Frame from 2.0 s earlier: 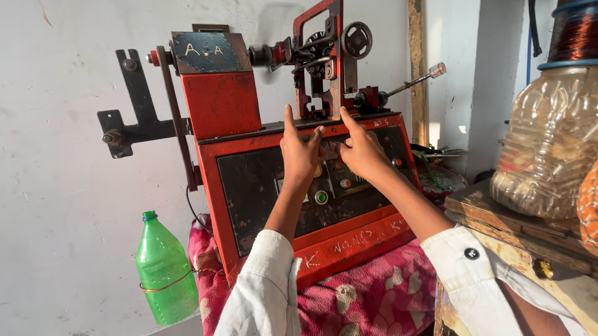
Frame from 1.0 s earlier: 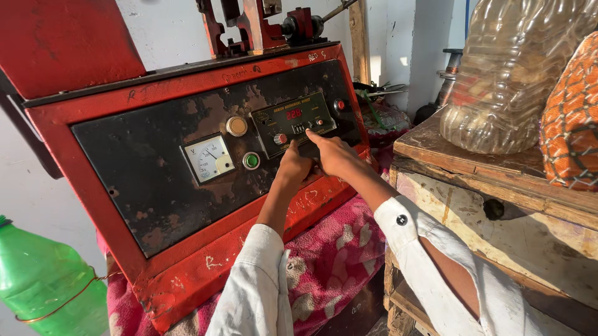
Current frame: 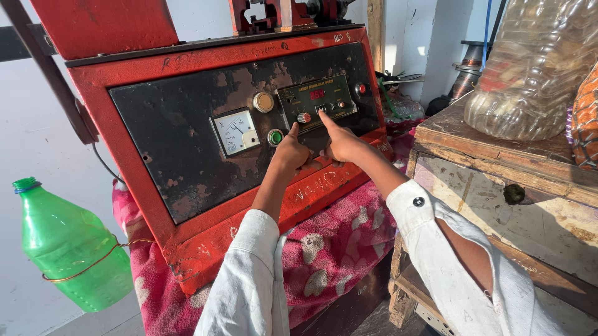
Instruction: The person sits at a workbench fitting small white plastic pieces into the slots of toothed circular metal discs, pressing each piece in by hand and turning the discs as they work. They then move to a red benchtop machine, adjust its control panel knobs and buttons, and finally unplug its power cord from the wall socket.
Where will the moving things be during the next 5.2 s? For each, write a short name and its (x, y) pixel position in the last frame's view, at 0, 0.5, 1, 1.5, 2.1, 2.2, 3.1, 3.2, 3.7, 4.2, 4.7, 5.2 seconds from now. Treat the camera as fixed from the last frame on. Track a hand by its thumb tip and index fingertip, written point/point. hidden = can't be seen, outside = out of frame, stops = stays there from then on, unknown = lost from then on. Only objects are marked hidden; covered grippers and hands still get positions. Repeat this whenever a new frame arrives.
left hand: (312, 152)/(294, 114) (222, 10)/outside outside outside (301, 136)/(277, 100) (302, 135)/(277, 106) (262, 154)/(263, 125) stops
right hand: (318, 155)/(314, 100) (182, 2)/outside (160, 16)/outside (230, 33)/outside (304, 147)/(306, 90) (299, 146)/(308, 89) (296, 153)/(313, 113) (284, 138)/(299, 103) (267, 134)/(284, 111) (262, 134)/(284, 122) stops

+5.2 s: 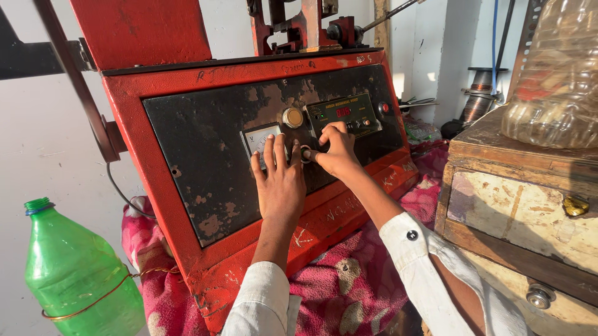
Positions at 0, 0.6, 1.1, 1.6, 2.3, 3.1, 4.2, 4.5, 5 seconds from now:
left hand: (298, 167)/(294, 138) (301, 171)/(291, 140) (301, 170)/(291, 140) (271, 150)/(240, 117) stops
right hand: (294, 150)/(316, 136) (294, 135)/(306, 126) (299, 141)/(309, 137) (300, 137)/(317, 135) (288, 147)/(291, 94) (285, 144)/(291, 97) stops

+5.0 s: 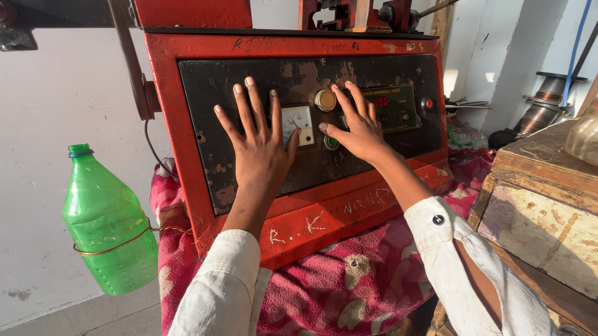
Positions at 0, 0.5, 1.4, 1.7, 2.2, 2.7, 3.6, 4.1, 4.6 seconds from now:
left hand: (298, 128)/(273, 91) (300, 127)/(273, 89) (299, 127)/(273, 89) (298, 128)/(273, 91) (298, 126)/(272, 88) (297, 127)/(272, 92) (298, 129)/(275, 95) (318, 148)/(315, 109) (345, 144)/(332, 109)
right hand: (311, 125)/(327, 77) (312, 125)/(326, 77) (311, 125)/(326, 79) (311, 124)/(326, 78) (307, 123)/(323, 76) (308, 124)/(322, 76) (308, 126)/(326, 74) (380, 110)/(406, 93) (377, 122)/(385, 100)

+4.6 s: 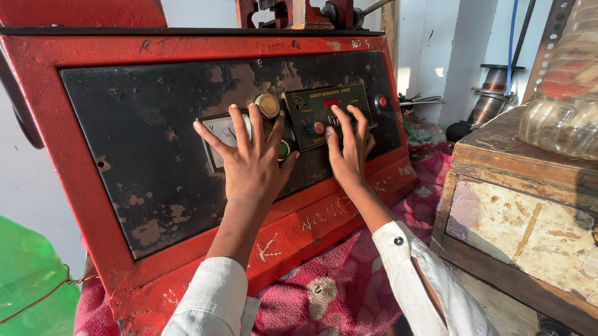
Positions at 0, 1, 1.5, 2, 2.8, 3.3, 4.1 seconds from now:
left hand: (294, 154)/(274, 115) (246, 150)/(233, 98) (194, 170)/(166, 126) (196, 167)/(169, 126) outside outside outside
right hand: (327, 125)/(332, 101) (320, 131)/(318, 93) (230, 188)/(233, 129) (240, 181)/(265, 129) outside outside outside

